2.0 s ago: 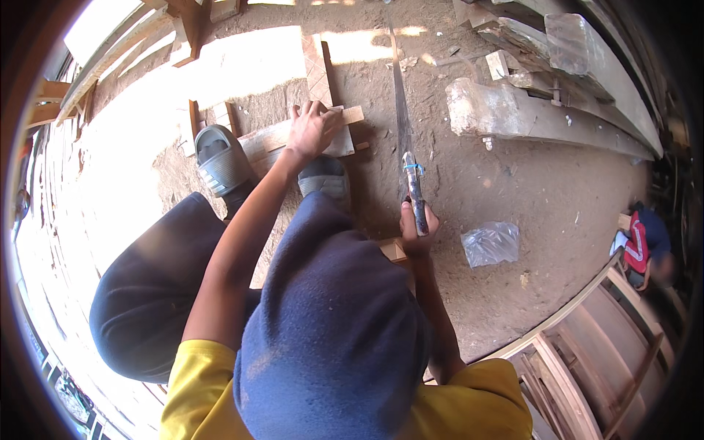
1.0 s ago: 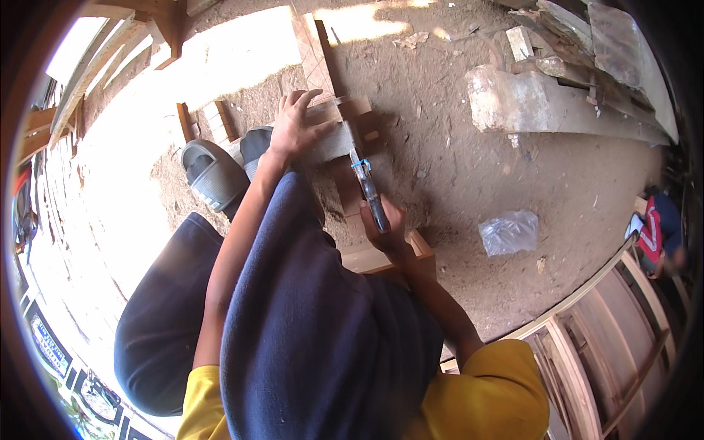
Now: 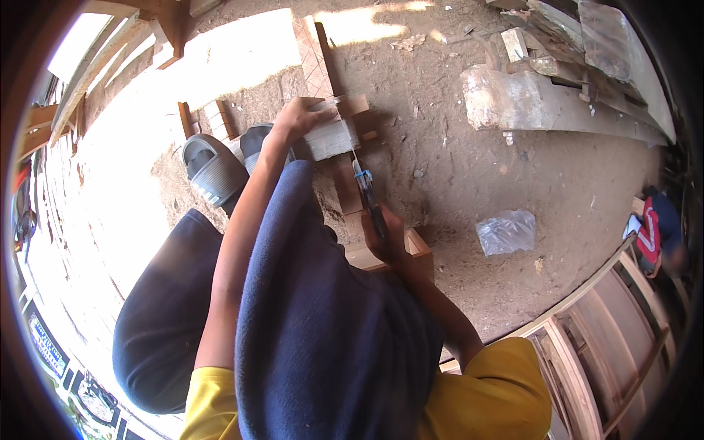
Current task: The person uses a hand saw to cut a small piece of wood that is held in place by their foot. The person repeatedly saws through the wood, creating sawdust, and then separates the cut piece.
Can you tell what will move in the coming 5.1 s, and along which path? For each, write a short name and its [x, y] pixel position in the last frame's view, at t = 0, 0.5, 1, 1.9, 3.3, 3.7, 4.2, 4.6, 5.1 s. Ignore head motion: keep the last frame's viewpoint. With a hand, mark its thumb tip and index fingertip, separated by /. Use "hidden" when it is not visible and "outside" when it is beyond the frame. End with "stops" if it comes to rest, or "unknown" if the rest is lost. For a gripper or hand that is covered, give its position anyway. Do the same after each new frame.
hand saw: [354, 154] [350, 147] [354, 147] [351, 138] [362, 155] [361, 160] [363, 163] [359, 155] [359, 153]
right hand: [359, 211]/[365, 216] [358, 209]/[363, 214] [366, 215]/[370, 220] [364, 203]/[369, 211] [381, 224]/[388, 228] [378, 229]/[383, 233] [379, 234]/[386, 239] [372, 220]/[378, 227] [373, 215]/[379, 223]

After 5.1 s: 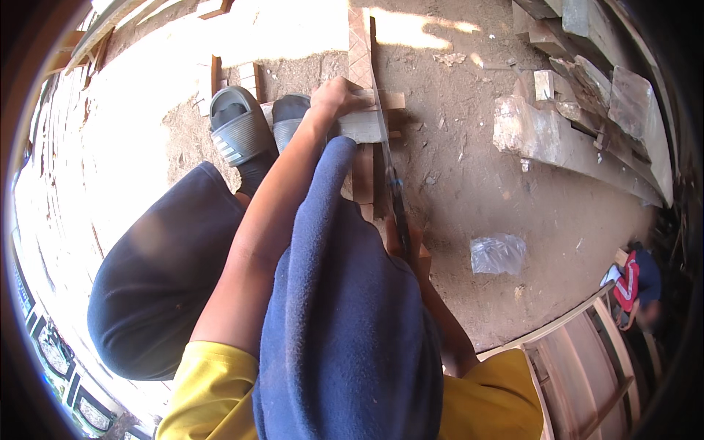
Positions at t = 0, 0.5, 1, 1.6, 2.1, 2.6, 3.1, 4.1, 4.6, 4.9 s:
hand saw: [386, 148] [383, 120] [388, 153] [380, 124] [385, 156] [381, 121] [386, 145] [387, 144] [385, 132] [382, 123]
right hand: [387, 210]/[390, 219] [381, 191]/[383, 197] [384, 209]/[387, 212] [379, 196]/[381, 200] [382, 210]/[384, 217] [382, 193]/[385, 202] [385, 203]/[388, 213] [389, 215]/[393, 222] [387, 200]/[391, 210] [384, 195]/[387, 203]

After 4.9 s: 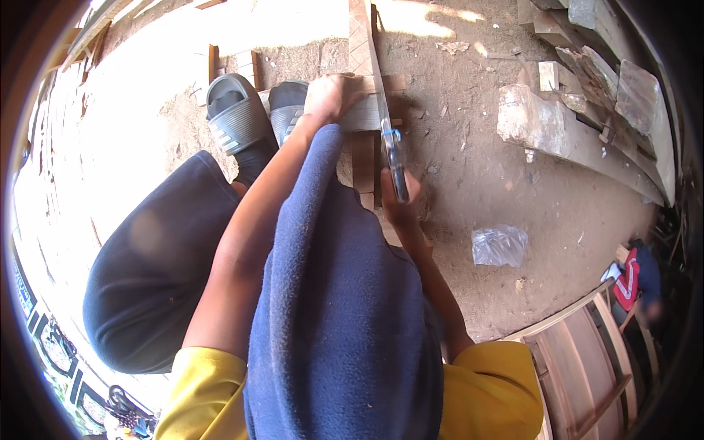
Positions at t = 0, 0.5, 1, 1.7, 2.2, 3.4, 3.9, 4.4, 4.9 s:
hand saw: [384, 110] [395, 127] [386, 151] [387, 156] [384, 125] [376, 136] [376, 128] [377, 135] [381, 142]
right hand: [385, 184]/[388, 192] [384, 191]/[388, 202] [387, 210]/[389, 211] [385, 207]/[389, 212] [383, 188]/[386, 196] [382, 196]/[389, 204] [375, 187]/[382, 196] [378, 195]/[381, 202] [378, 202]/[384, 207]

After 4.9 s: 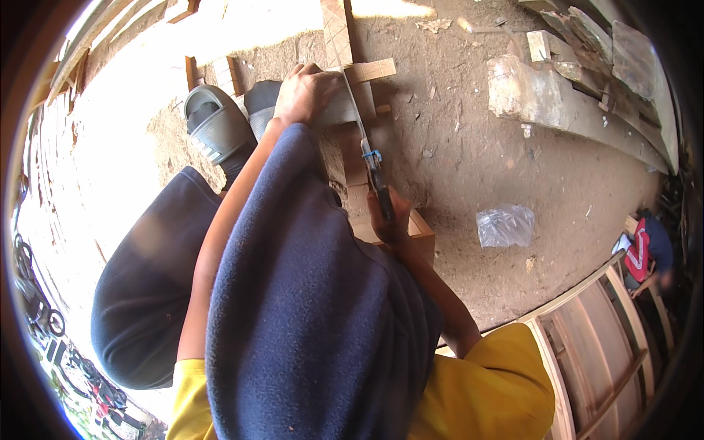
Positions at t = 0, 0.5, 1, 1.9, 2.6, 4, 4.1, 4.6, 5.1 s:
hand saw: [363, 132] [361, 134] [363, 133] [360, 134] [366, 142] [361, 121] [370, 140] [371, 143] [360, 117]
left hand: [335, 88]/[333, 75] [339, 82]/[324, 71] [339, 79]/[327, 71] [336, 79]/[322, 72] [341, 82]/[327, 74] [340, 74]/[319, 73] stops
right hand: [368, 195]/[375, 199] [369, 197]/[375, 201] [370, 194]/[374, 199] [371, 197]/[376, 205] [374, 196]/[377, 201] [368, 195]/[375, 199] [380, 206]/[384, 207] [383, 214]/[389, 211] [377, 195]/[382, 197]

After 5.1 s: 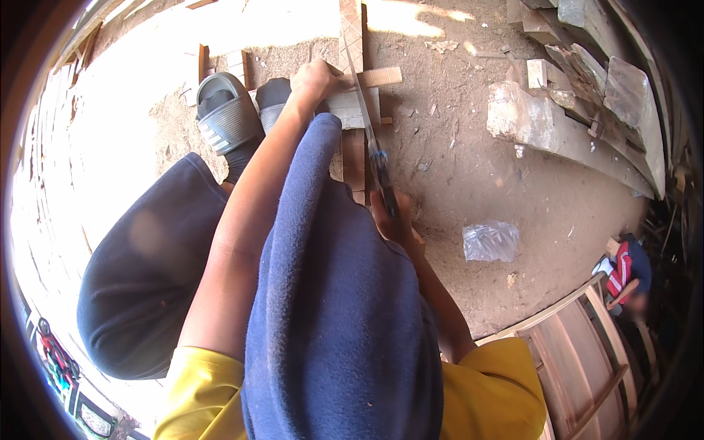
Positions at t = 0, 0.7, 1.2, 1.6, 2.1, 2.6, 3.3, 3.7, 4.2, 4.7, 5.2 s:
hand saw: [368, 126] [373, 129] [376, 126] [373, 122] [382, 151] [379, 145] [373, 113] [452, 113] [418, 126] [434, 147] [401, 124]
thin wooden strip: [364, 79] [365, 77] [365, 76] [364, 78] [364, 79] [360, 74] [362, 79] [360, 80] [379, 89] [384, 83] [390, 90]
left hand: [349, 83]/[335, 80] [334, 90]/[338, 81] [346, 91]/[338, 80] [347, 91]/[338, 81] [337, 90]/[339, 78] [344, 90]/[340, 77] [342, 92]/[337, 78] [336, 96]/[333, 81] [355, 101]/[355, 89] [358, 86]/[358, 79] [362, 101]/[360, 89]
right hand: [376, 202]/[380, 205] [381, 205]/[384, 203] [383, 198]/[386, 199] [383, 192]/[386, 194] [388, 218]/[390, 212] [386, 207]/[389, 211] [389, 176]/[391, 185] [443, 185]/[440, 186] [421, 194]/[419, 195] [425, 209]/[423, 213] [401, 188]/[403, 195]

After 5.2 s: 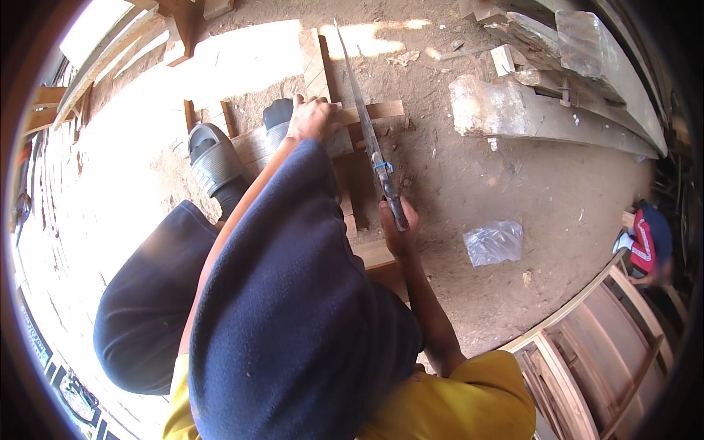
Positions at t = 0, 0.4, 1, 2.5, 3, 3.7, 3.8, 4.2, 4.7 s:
hand saw: [372, 143] [370, 129] [373, 146] [401, 165] [359, 146] [352, 155] [353, 160] [361, 162] [354, 167]
left hand: [337, 129]/[333, 118] [339, 128]/[334, 116] [340, 123]/[336, 111] [337, 116]/[338, 102] [338, 116]/[324, 96] [334, 117]/[319, 112] unknown
right hand: [383, 205]/[386, 211] [379, 187]/[380, 194] [374, 209]/[377, 217] [400, 227]/[400, 235] [367, 204]/[374, 213] [356, 212]/[362, 221] [359, 216]/[364, 223] [361, 221]/[363, 226] [363, 225]/[363, 224]

